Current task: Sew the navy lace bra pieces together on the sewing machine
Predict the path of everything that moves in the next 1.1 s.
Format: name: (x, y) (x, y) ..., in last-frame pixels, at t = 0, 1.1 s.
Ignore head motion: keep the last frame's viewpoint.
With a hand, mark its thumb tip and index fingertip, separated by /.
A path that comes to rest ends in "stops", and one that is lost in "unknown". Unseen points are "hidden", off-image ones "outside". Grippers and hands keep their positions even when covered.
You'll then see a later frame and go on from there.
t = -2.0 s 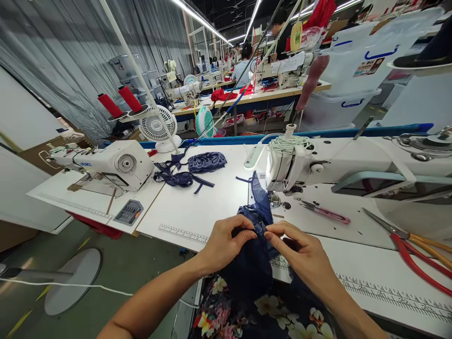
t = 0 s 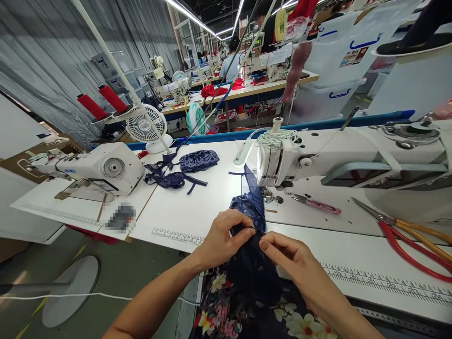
navy lace bra piece: (252, 243) (174, 172)
left hand: (254, 228)/(252, 231) (197, 191)/(205, 191)
right hand: (262, 239)/(263, 254) (207, 182)/(206, 186)

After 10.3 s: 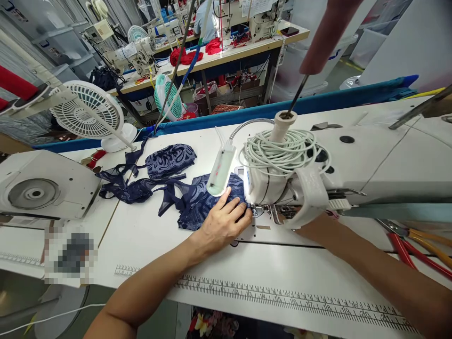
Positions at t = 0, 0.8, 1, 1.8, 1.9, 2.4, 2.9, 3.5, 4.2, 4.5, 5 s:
navy lace bra piece: (206, 200) (203, 198) (201, 196) (196, 197) (190, 200) (189, 275) outside outside outside outside outside
left hand: (243, 216)/(249, 215) (241, 217)/(248, 213) (236, 214)/(245, 211) (227, 210)/(230, 211) (219, 215)/(223, 216) (220, 283)/(230, 292) outside outside outside outside outside
right hand: (277, 209)/(278, 210) (287, 224)/(281, 226) (292, 217)/(287, 225) (279, 215)/(293, 233) (276, 215)/(293, 232) (228, 296)/(226, 272) outside outside outside outside outside

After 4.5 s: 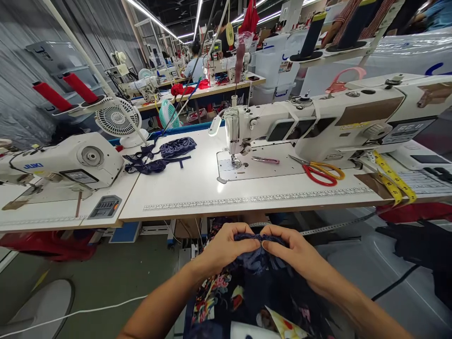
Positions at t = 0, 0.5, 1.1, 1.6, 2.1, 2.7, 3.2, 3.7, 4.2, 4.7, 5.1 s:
navy lace bra piece: (258, 264) (257, 245) (257, 236) (254, 235) (253, 232) (252, 234) (221, 196) (226, 201) (240, 206) (245, 200) (244, 200)
pink thread snips: (266, 160) (266, 160) (266, 160) (266, 160) (266, 160) (266, 160) (266, 160) (266, 160) (266, 160) (265, 158) (262, 170)
left hand: (265, 242)/(256, 246) (260, 230)/(256, 230) (260, 221)/(257, 226) (254, 220)/(255, 223) (254, 216)/(250, 224) (254, 220)/(252, 222) (209, 173)/(214, 172) (217, 189)/(216, 175) (234, 191)/(236, 192) (233, 185)/(238, 184) (225, 192)/(236, 192)
right hand: (260, 241)/(263, 247) (261, 221)/(261, 231) (260, 213)/(259, 225) (253, 219)/(261, 229) (255, 217)/(254, 225) (254, 215)/(254, 225) (241, 196)/(234, 187) (226, 184)/(228, 190) (235, 180)/(241, 190) (264, 160)/(262, 162) (264, 172)/(266, 178)

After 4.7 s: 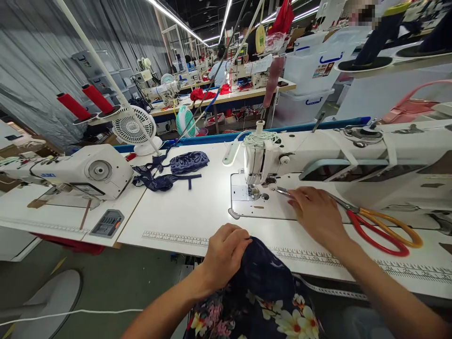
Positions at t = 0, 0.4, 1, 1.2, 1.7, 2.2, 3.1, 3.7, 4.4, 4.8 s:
navy lace bra piece: (260, 268) (259, 266) (264, 274) (257, 267) (251, 273) (247, 283) (255, 284) (256, 300) (264, 288) (263, 295)
pink thread snips: (291, 195) (288, 215) (273, 252) (287, 218) (302, 209) stops
left hand: (245, 238)/(252, 239) (234, 244)/(249, 250) (239, 249)/(255, 255) (239, 236)/(247, 234) (241, 235)/(247, 240) (238, 244)/(240, 249) (244, 263)/(244, 266) (254, 277)/(247, 278) (255, 256)/(253, 265) (254, 264)/(251, 270)
right hand: (291, 200)/(287, 200) (291, 220)/(292, 227) (272, 250)/(289, 271) (285, 223)/(292, 230) (250, 248)/(241, 240) (247, 251)/(249, 260) (255, 260)/(250, 259) (256, 263)/(258, 273) (279, 274)/(268, 275) (275, 277)/(266, 276)

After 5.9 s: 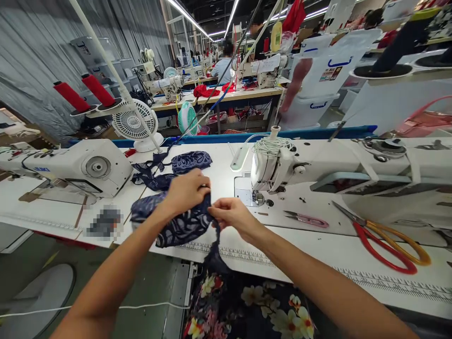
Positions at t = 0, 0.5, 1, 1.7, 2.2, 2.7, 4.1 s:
navy lace bra piece: (182, 221) (220, 218) (218, 216) (223, 212) (223, 209) (223, 206) (227, 196)
left hand: (208, 190)/(210, 192) (250, 202)/(246, 194) (251, 221)/(252, 208) (254, 214)/(257, 206) (253, 210)/(256, 202) (252, 209)/(255, 202) (248, 212)/(255, 211)
right hand: (208, 208)/(212, 218) (256, 218)/(250, 214) unknown

